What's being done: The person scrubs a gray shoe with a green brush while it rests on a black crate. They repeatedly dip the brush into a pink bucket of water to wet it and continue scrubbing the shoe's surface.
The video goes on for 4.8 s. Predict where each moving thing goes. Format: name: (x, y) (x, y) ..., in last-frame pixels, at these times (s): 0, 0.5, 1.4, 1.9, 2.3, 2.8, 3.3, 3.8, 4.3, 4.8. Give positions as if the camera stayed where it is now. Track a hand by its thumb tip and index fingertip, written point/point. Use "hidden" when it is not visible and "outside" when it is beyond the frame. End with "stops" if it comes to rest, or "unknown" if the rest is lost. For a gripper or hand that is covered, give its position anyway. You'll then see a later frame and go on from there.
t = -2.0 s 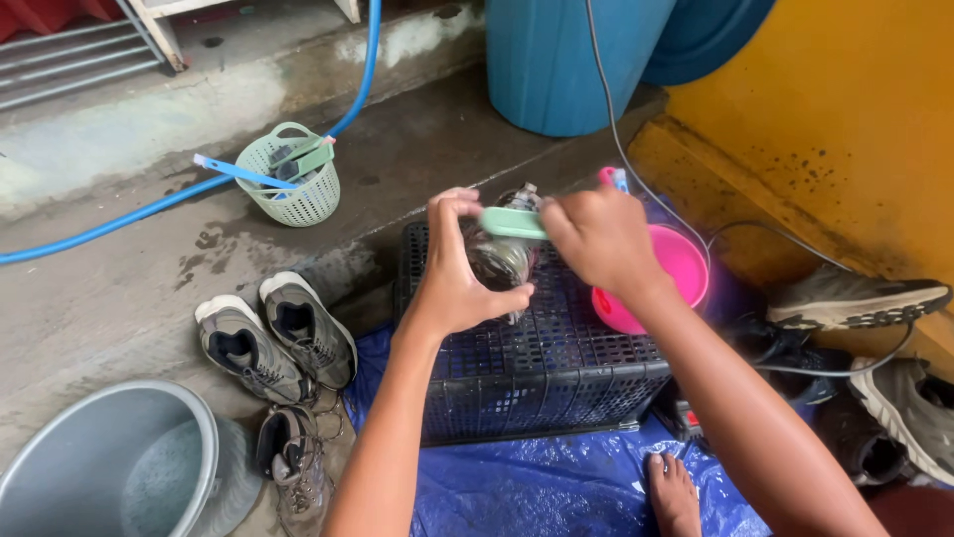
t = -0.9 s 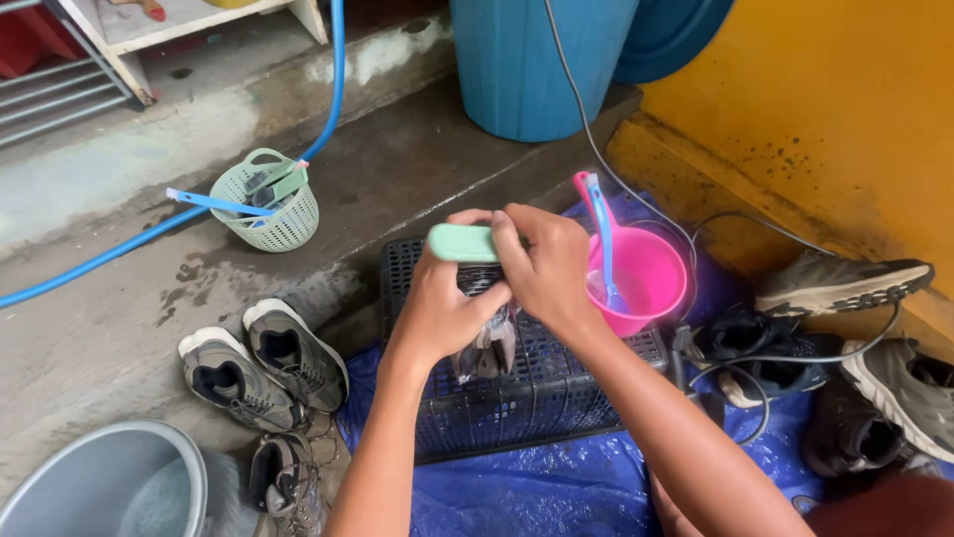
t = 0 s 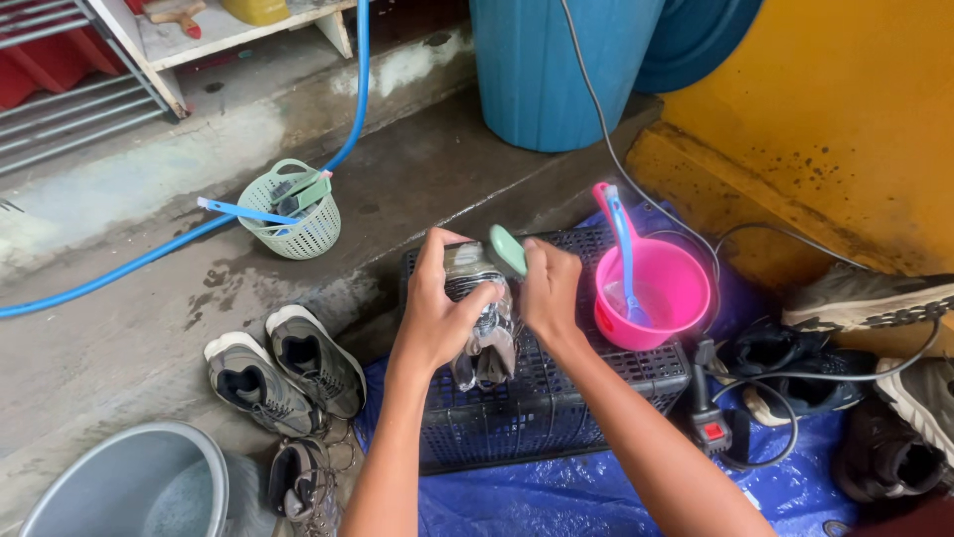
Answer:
wet gray shoe: (483, 313) (480, 314) (484, 316) (488, 317) (492, 322) (494, 318) (488, 311) (543, 309) (512, 304) (487, 299)
mint green scrub brush: (510, 251) (514, 268) (519, 263) (511, 256) (493, 253) (525, 261) (535, 265) (544, 235) (553, 236) (522, 247)
left hand: (497, 287)/(473, 249) (492, 292)/(470, 254) (496, 293)/(474, 253) (503, 300)/(481, 256) (502, 297)/(481, 256) (505, 300)/(485, 258) (498, 285)/(476, 249) (574, 290)/(537, 243) (533, 277)/(502, 242) (496, 260)/(463, 234)
right hand: (532, 248)/(529, 281) (538, 266)/(535, 298) (540, 258)/(540, 293) (531, 245)/(532, 282) (519, 238)/(524, 278) (549, 259)/(546, 295) (557, 262)/(561, 298) (572, 217)/(581, 252) (580, 226)/(591, 260) (549, 235)/(564, 272)

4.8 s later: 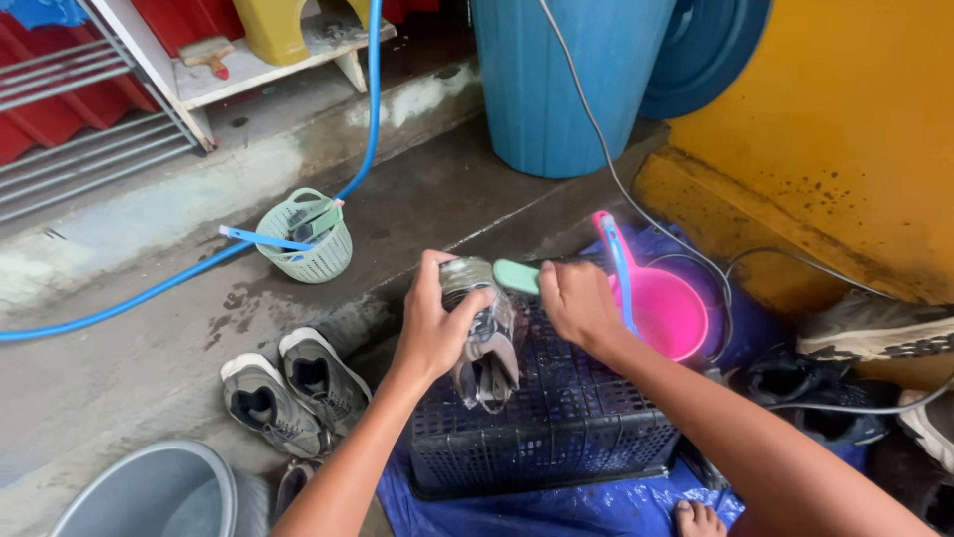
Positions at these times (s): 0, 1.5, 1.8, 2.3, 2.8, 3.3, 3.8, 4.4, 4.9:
wet gray shoe: (483, 330) (465, 340) (479, 345) (474, 343) (477, 344) (476, 342) (484, 346) (482, 341) (477, 339)
mint green scrub brush: (520, 277) (504, 288) (489, 272) (488, 271) (495, 278) (488, 269) (480, 274) (506, 277) (499, 278)
left hand: (490, 292)/(461, 266) (463, 305)/(435, 279) (484, 316)/(457, 284) (479, 311)/(453, 279) (481, 315)/(459, 284) (481, 313)/(456, 281) (488, 313)/(458, 281) (490, 314)/(461, 279) (480, 309)/(451, 279)
right hand: (545, 266)/(561, 301) (529, 278)/(539, 311) (512, 265)/(516, 303) (512, 261)/(517, 301) (517, 271)/(520, 308) (513, 262)/(518, 302) (508, 256)/(516, 299) (528, 264)/(536, 303) (524, 266)/(535, 302)

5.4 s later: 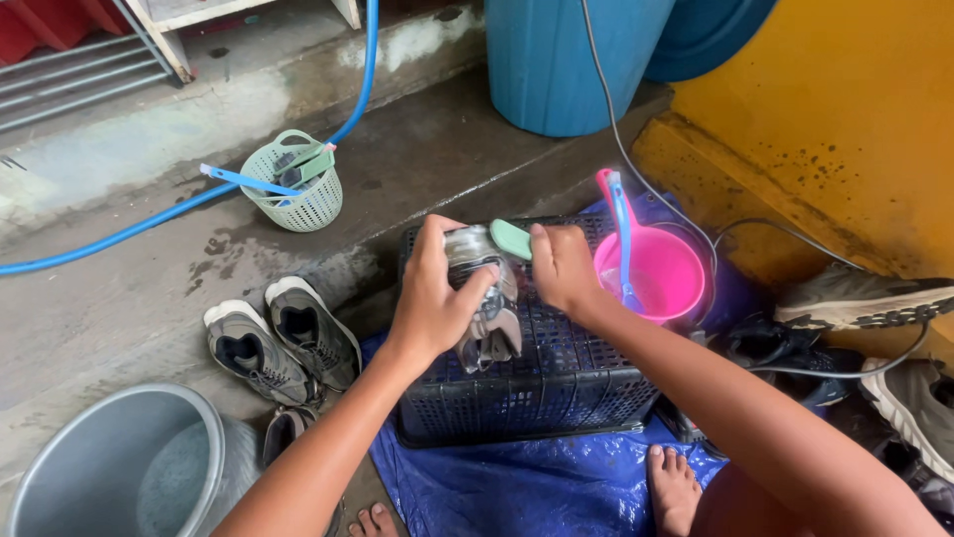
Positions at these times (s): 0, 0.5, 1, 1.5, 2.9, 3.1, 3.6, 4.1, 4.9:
wet gray shoe: (484, 295) (491, 285) (489, 289) (505, 295) (480, 289) (495, 306) (493, 302) (475, 295) (520, 278)
mint green scrub brush: (514, 240) (519, 222) (518, 225) (537, 227) (514, 230) (493, 231) (498, 228) (618, 238) (613, 206)
left hand: (493, 270)/(463, 234) (501, 253)/(471, 220) (499, 259)/(467, 223) (524, 274)/(491, 233) (484, 257)/(450, 224) (514, 268)/(475, 234) (503, 264)/(470, 233) (477, 278)/(459, 234) (563, 296)/(513, 190)
right hand: (541, 228)/(544, 266) (544, 216)/(548, 253) (544, 218)/(550, 256) (563, 212)/(563, 250) (538, 223)/(546, 260) (522, 213)/(527, 255) (528, 211)/(534, 251) (635, 239)/(659, 248) (631, 200)/(651, 207)

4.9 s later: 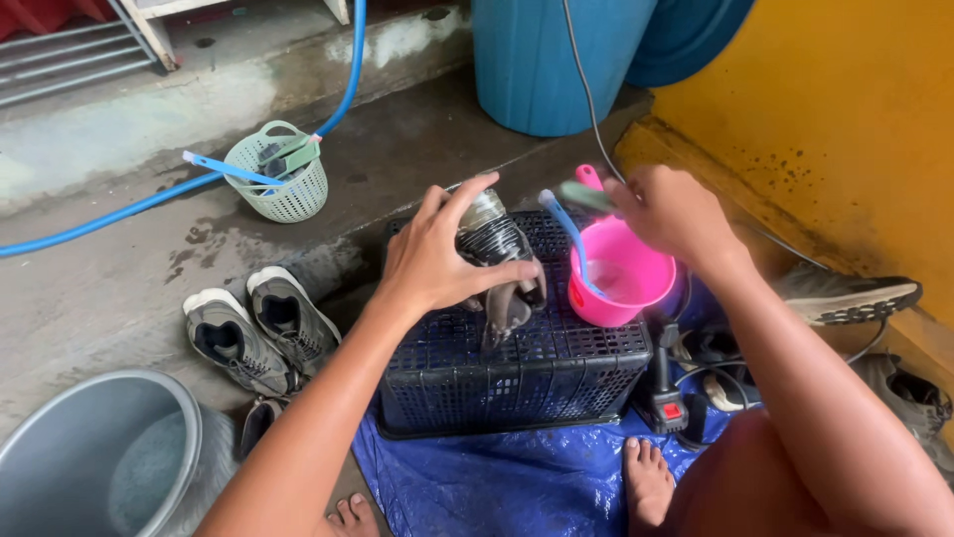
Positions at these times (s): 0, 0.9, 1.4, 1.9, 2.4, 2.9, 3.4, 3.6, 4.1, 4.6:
wet gray shoe: (498, 260) (503, 263) (516, 275) (511, 271) (506, 265) (500, 266) (497, 268) (507, 274) (480, 248) (468, 231)
mint green scrub brush: (590, 197) (510, 202) (481, 232) (470, 233) (479, 214) (515, 195) (519, 196) (488, 214) (639, 224) (612, 268)
left hand: (538, 276)/(493, 176) (535, 271)/(497, 191) (542, 283)/(509, 207) (537, 292)/(504, 212) (527, 289)/(489, 207) (524, 287)/(489, 205) (528, 287)/(486, 208) (535, 298)/(494, 220) (485, 241)/(479, 160) (430, 183)/(422, 150)
right hand: (608, 190)/(627, 199) (541, 171)/(549, 187) (510, 192)/(519, 207) (498, 195)/(508, 209) (509, 178)/(518, 190) (547, 169)/(553, 187) (546, 174)/(549, 195) (516, 181)/(521, 203) (667, 195)/(690, 194) (634, 244)/(636, 249)

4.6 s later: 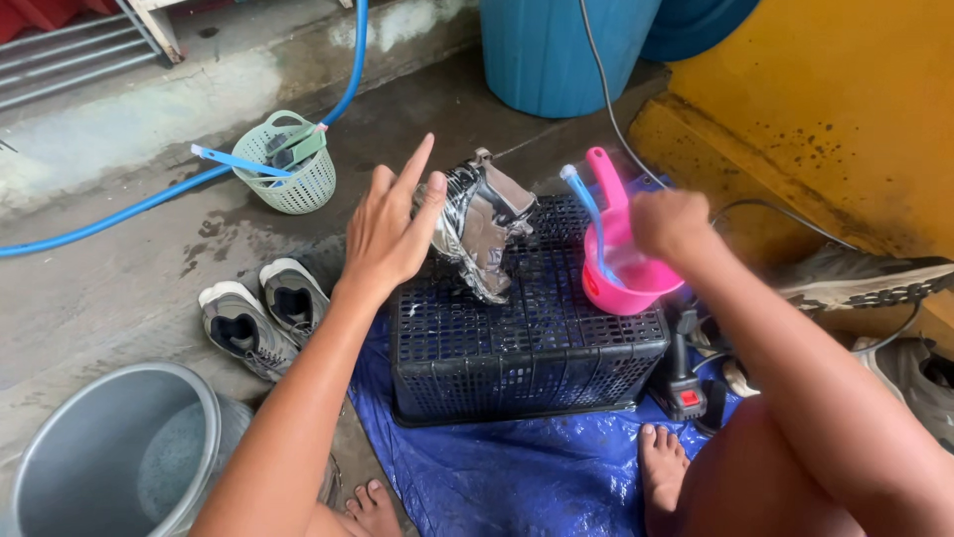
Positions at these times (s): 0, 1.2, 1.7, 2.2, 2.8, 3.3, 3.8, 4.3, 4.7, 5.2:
wet gray shoe: (477, 224) (472, 219) (465, 226) (457, 225) (472, 261) (467, 278) (465, 297) (470, 297) (477, 302) (466, 297)
mint green scrub brush: (626, 257) (498, 206) (495, 225) (585, 181) (619, 266) (620, 253) (620, 239) (620, 223) (506, 229) (482, 240)
left hand: (437, 176)/(428, 141) (510, 260)/(461, 162) (495, 266)/(451, 168) (427, 208)/(372, 220) (453, 260)/(397, 259) (471, 274)/(449, 249) (483, 282)/(453, 242) (482, 278)/(460, 230) (482, 273)/(476, 225) (471, 261)/(469, 225)
right hand: (649, 232)/(651, 237) (524, 203)/(524, 242) (520, 224)/(521, 262) (613, 171)/(652, 194) (605, 270)/(618, 265) (624, 253)/(642, 248) (639, 267)/(634, 260) (627, 216)/(655, 222) (520, 266)/(510, 231) (492, 272)/(495, 236)

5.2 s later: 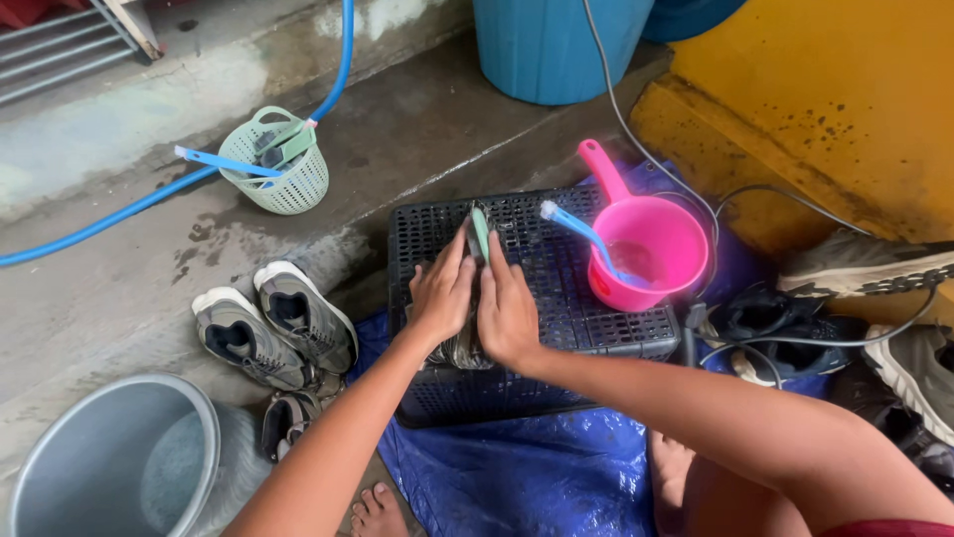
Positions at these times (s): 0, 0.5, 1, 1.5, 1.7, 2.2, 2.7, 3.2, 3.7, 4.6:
mint green scrub brush: (480, 236) (497, 259) (501, 258) (497, 251) (491, 212) (492, 220) (484, 224) (497, 231) (499, 245) (493, 214)
right hand: (491, 270)/(493, 231) (501, 295)/(506, 259) (505, 288)/(507, 256) (500, 287)/(501, 255) (498, 241)/(494, 212) (498, 251)/(497, 219) (489, 258)/(488, 222) (500, 266)/(499, 229) (500, 286)/(501, 242) (497, 235)/(491, 207)

